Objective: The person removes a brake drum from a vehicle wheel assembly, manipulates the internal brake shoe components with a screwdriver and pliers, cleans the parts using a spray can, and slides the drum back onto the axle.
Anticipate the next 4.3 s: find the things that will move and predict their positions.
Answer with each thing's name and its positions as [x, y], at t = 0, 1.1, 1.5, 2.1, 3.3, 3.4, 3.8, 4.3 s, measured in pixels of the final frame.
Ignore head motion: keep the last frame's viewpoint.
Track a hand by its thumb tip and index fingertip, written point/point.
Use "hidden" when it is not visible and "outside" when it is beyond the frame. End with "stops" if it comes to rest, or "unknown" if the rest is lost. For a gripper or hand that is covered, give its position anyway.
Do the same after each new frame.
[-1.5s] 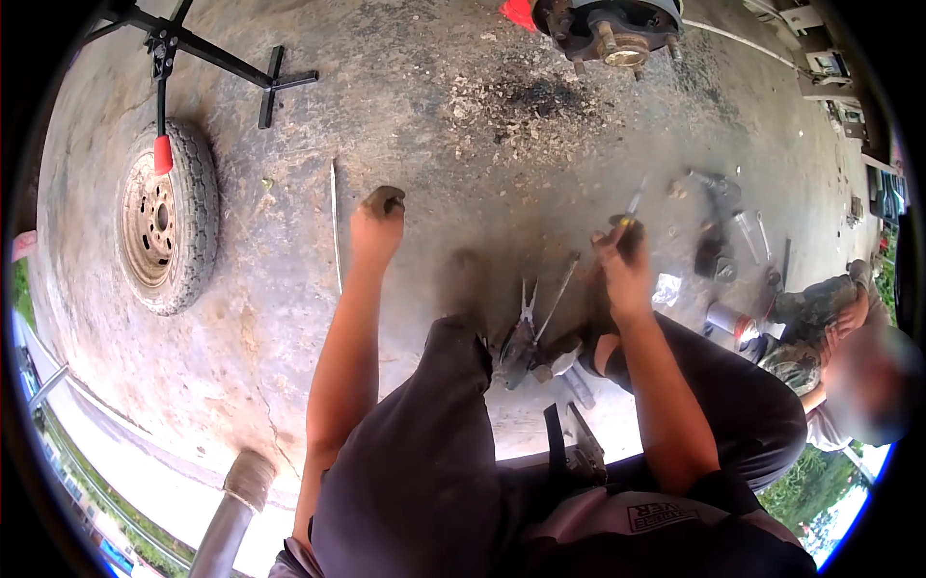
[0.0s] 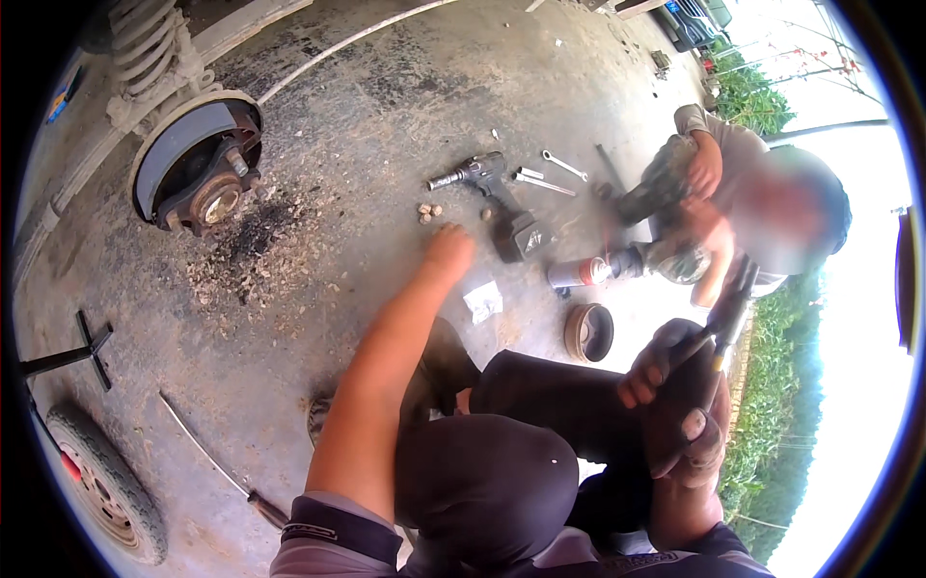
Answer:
snap ring pliers with yellow-trimmed handles: [719, 335] [512, 309] [304, 382] [317, 359] [280, 341] [280, 339] [281, 333] [250, 356]
left hand: [464, 252]/[463, 251] [406, 264]/[406, 255] [238, 368]/[237, 347] [232, 341]/[248, 339] [213, 347]/[226, 346] [208, 347]/[222, 347] [216, 346]/[220, 340] [193, 364]/[204, 367]
right hand: [694, 420]/[667, 337] [482, 383]/[515, 330] [331, 441]/[338, 372] [336, 407]/[320, 340] [308, 356]/[279, 309] [308, 358]/[278, 312] [308, 350]/[283, 306] [287, 363]/[255, 324]

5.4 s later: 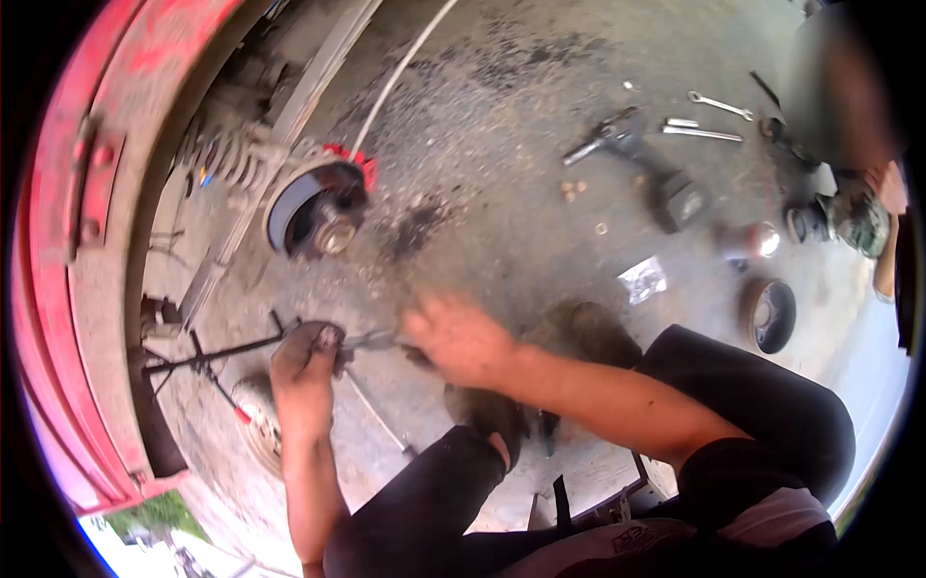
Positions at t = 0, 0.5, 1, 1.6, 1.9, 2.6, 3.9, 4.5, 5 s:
snap ring pliers with yellow-trimmed handles: [388, 341] [379, 338] [361, 348] [363, 343] [366, 344] [354, 280] [362, 264] [399, 271] [592, 251]
left hand: [329, 332]/[338, 334] [335, 330]/[351, 330] [331, 337]/[345, 337] [336, 336]/[346, 335] [336, 335]/[343, 331] [333, 266]/[345, 259] [336, 253]/[343, 247] [353, 270]/[354, 255] [467, 359]/[467, 352]
right hand: [419, 341]/[417, 322] [423, 350]/[411, 307] [416, 353]/[396, 314] [424, 344]/[401, 305] [428, 343]/[406, 303] [385, 305]/[394, 267] [381, 275]/[384, 232] [429, 284]/[431, 245] [608, 249]/[629, 226]

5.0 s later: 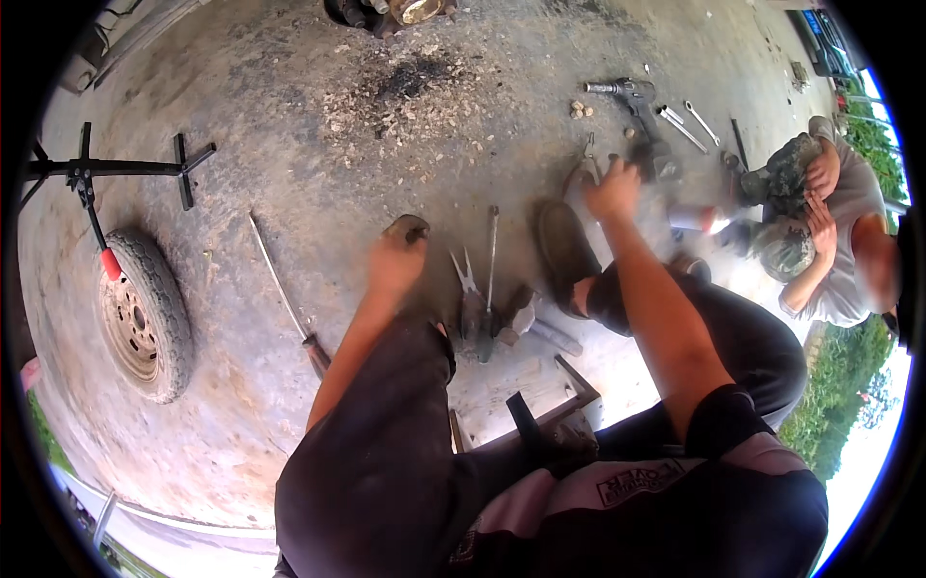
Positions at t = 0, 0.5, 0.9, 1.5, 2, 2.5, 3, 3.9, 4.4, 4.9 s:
green-handled screwdriver: [489, 286] [494, 267] [310, 184] [275, 77] [318, 51] [309, 49] [318, 48] [366, 142] [291, 104] [287, 103]
left hand: [420, 234]/[419, 228] [437, 248]/[433, 237] [317, 209]/[313, 198] [274, 100]/[272, 94] [327, 70]/[321, 63] [319, 67]/[307, 58] [321, 66]/[307, 67] [357, 147]/[345, 152] [292, 120]/[280, 123] [288, 113]/[269, 125]
right hand: [588, 172]/[612, 162] [492, 271]/[505, 275] [481, 260]/[479, 209] [716, 296]/[717, 211] [701, 296]/[693, 224] [700, 314]/[689, 244] [697, 315]/[686, 241] [687, 313]/[678, 240] [686, 323]/[680, 249] [676, 329]/[670, 256]

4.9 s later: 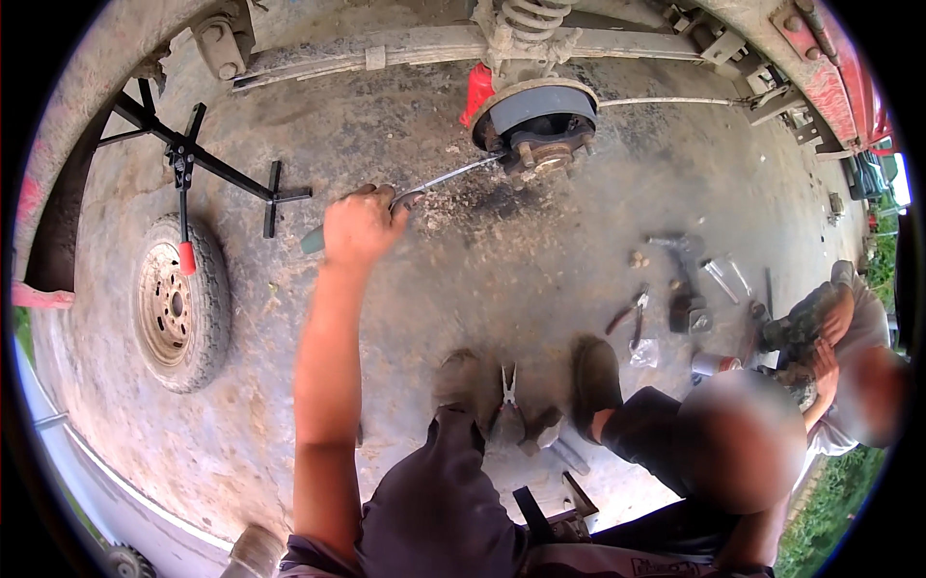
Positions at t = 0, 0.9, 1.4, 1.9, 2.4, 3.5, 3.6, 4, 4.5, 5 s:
green-handled screwdriver: [412, 194] [349, 326] [338, 337] [327, 389] outside hidden hidden hidden hidden hidden
rusty brake drum: [699, 415] [699, 415] [699, 415] [699, 415] [699, 415] [699, 415] [699, 415] [691, 415] [672, 425] [634, 431]
left hand: [407, 200]/[385, 201] [356, 351]/[345, 349] [350, 385]/[333, 379] [349, 428]/[331, 424] [80, 362]/[89, 316] [516, 455]/[523, 445] [513, 456]/[522, 445] [466, 490]/[439, 446] [742, 361]/[740, 326] [549, 468]/[560, 434]
right hand: [681, 460]/[689, 405] [658, 532]/[668, 491] [632, 507]/[626, 470] [615, 504]/[612, 460] [668, 514]/[693, 467] [573, 443]/[571, 438] [572, 441]/[569, 437] [665, 417]/[675, 416] [692, 439]/[685, 432] [660, 443]/[659, 440]

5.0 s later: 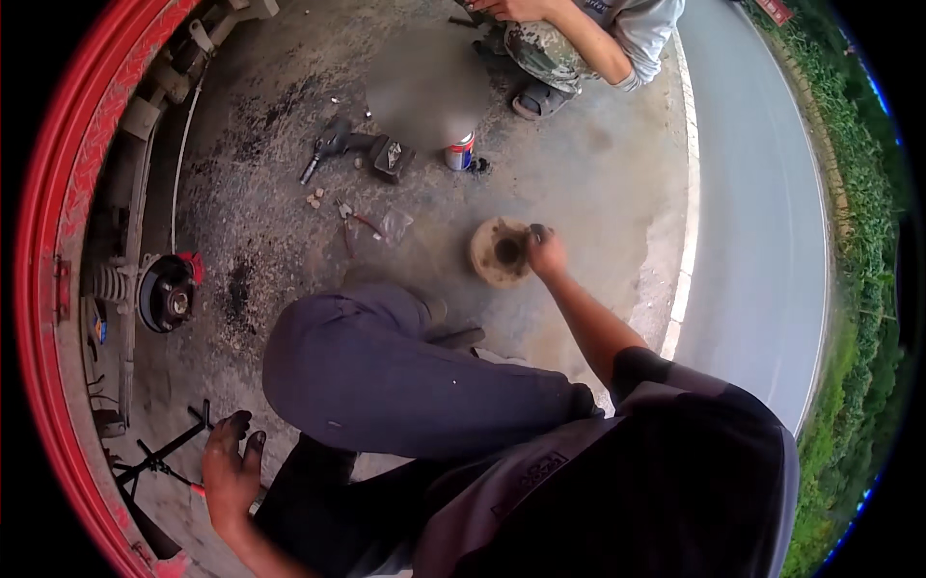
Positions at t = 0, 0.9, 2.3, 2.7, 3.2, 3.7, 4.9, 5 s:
rusty brake drum: [503, 251] [514, 245] [531, 268] [521, 270] [524, 268] [516, 272] [510, 269] [505, 262]
left hand: [253, 438]/[245, 419] [263, 447]/[249, 426] [266, 457]/[250, 433] [269, 460]/[253, 436] stops
right hand: [531, 232]/[534, 228] [498, 276]/[514, 261] [511, 300]/[528, 278] [511, 311]/[522, 282] [514, 311]/[526, 274] [509, 308]/[523, 274] [519, 260]/[521, 258] [531, 240]/[520, 251]

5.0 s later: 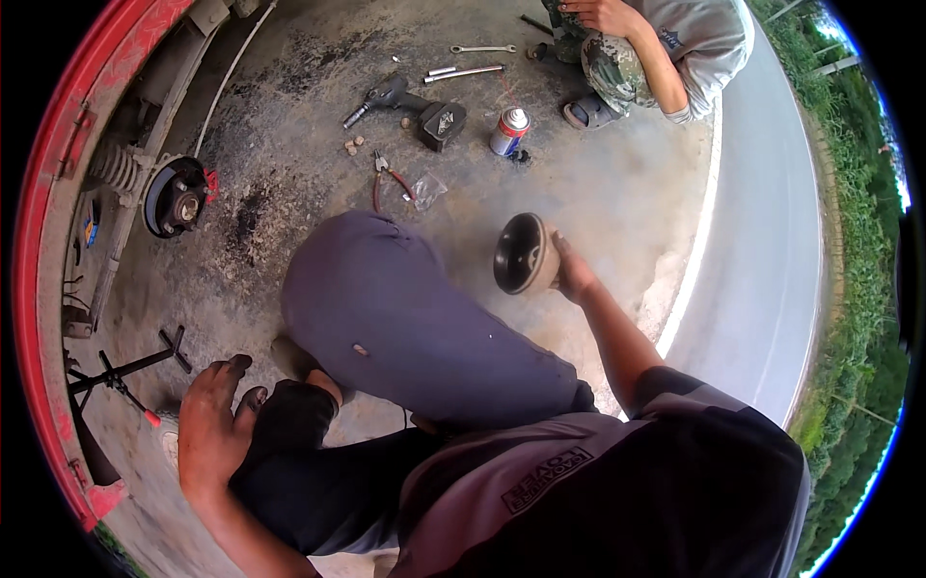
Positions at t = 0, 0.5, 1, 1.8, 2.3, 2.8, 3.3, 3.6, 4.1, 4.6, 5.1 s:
rusty brake drum: [525, 254] [518, 255] [400, 59] [273, 266] [259, 314] [244, 374] [247, 397] [238, 420] [249, 427] [263, 414] [262, 388]
spray can: [509, 131] [509, 131] [509, 131] [509, 131] [509, 131] [495, 88] [227, 252] [242, 252] [222, 225] [226, 204] [521, 116]
left hand: [255, 392]/[245, 360] [258, 397]/[245, 370] [266, 281]/[265, 262] [249, 304]/[257, 261] [243, 328]/[256, 283] [215, 402]/[220, 338] [233, 431]/[229, 367] [233, 445]/[222, 388] [235, 448]/[225, 399] [242, 438]/[235, 392] [246, 424]/[243, 369]
right hand: [556, 238]/[539, 248] [556, 241]/[535, 246] [442, 52]/[436, 62] [263, 330]/[257, 285] [527, 140]/[572, 95] [489, 96]/[514, 57] [267, 252]/[181, 243] [268, 261]/[206, 263] [238, 234]/[191, 224] [232, 223]/[182, 196] [516, 137]/[537, 85]

